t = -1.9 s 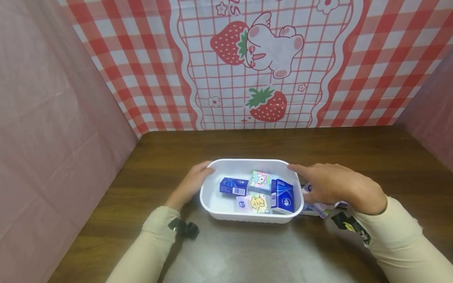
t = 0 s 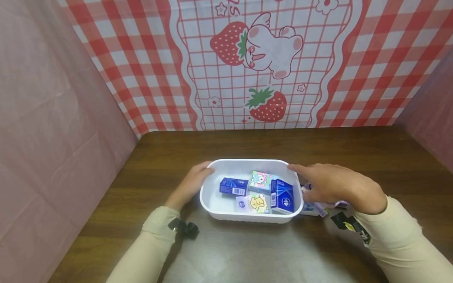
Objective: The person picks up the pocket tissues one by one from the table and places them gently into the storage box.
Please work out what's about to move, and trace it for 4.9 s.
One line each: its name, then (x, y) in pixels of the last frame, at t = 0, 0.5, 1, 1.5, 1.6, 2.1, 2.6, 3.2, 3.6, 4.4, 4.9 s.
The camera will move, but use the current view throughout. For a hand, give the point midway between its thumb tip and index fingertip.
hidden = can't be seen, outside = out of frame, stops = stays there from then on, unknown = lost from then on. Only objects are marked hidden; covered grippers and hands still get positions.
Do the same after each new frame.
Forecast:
lilac pocket tissue pack with an orange cartoon: (316, 204) (316, 203) (316, 204) (316, 204) (316, 204) (315, 201) (314, 199) (313, 198) (313, 197) (312, 195) (311, 191)

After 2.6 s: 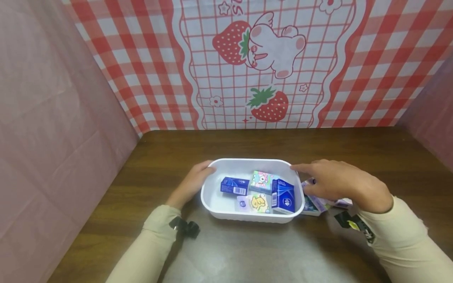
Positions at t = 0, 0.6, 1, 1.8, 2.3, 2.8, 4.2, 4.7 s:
lilac pocket tissue pack with an orange cartoon: (315, 200) (315, 198) (315, 197) (313, 195) (313, 191) (310, 185) (305, 172) (301, 167)
right hand: (296, 180) (297, 179) (299, 180) (300, 178) (301, 176) (302, 170) (304, 160) (303, 156)

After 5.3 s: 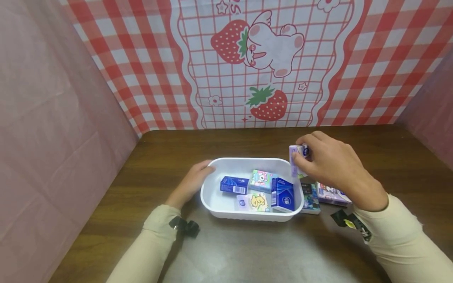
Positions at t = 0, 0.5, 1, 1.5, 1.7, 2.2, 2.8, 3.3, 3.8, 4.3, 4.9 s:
lilac pocket tissue pack with an orange cartoon: (296, 160) (290, 160) (285, 164) (280, 167) (278, 170) (272, 175) (268, 182) (263, 187) (260, 192) (257, 195) (253, 193)
right hand: (298, 151) (292, 152) (286, 156) (281, 159) (279, 161) (273, 166) (268, 171) (264, 175) (259, 181) (256, 186) (255, 186)

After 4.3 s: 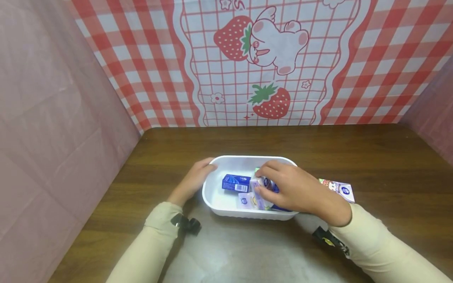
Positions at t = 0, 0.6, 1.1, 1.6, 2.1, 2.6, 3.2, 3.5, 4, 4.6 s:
right hand: (259, 185) (257, 185) (260, 186) (261, 185) (266, 180) (273, 173) (282, 167) (286, 164) (289, 163) (292, 165)

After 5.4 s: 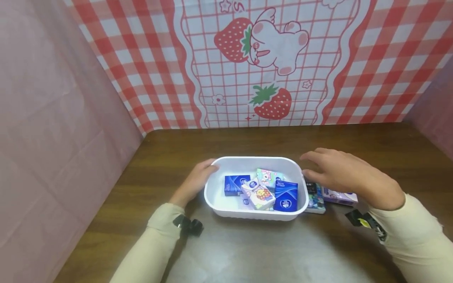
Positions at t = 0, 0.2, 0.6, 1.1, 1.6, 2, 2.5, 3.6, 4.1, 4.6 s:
right hand: (305, 169) (308, 171) (312, 175) (315, 183) (314, 188) (315, 189) (315, 189) (318, 193) (321, 193) (322, 191)

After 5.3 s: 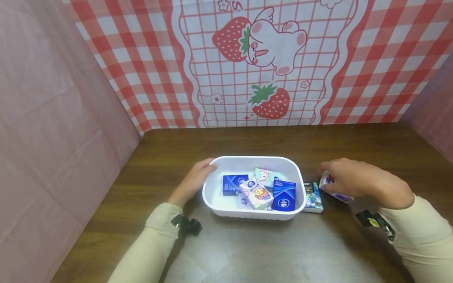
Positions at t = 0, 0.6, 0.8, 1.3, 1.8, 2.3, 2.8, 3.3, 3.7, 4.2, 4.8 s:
purple and white pocket tissue pack with a red print: (333, 189) (328, 185) (327, 183) (324, 180) (322, 178) (320, 175) (318, 171) (316, 169) (314, 167) (311, 165) (308, 157)
right hand: (321, 184) (318, 178) (317, 176) (316, 173) (314, 171) (315, 167) (314, 163) (313, 162) (312, 160) (310, 160) (307, 156)

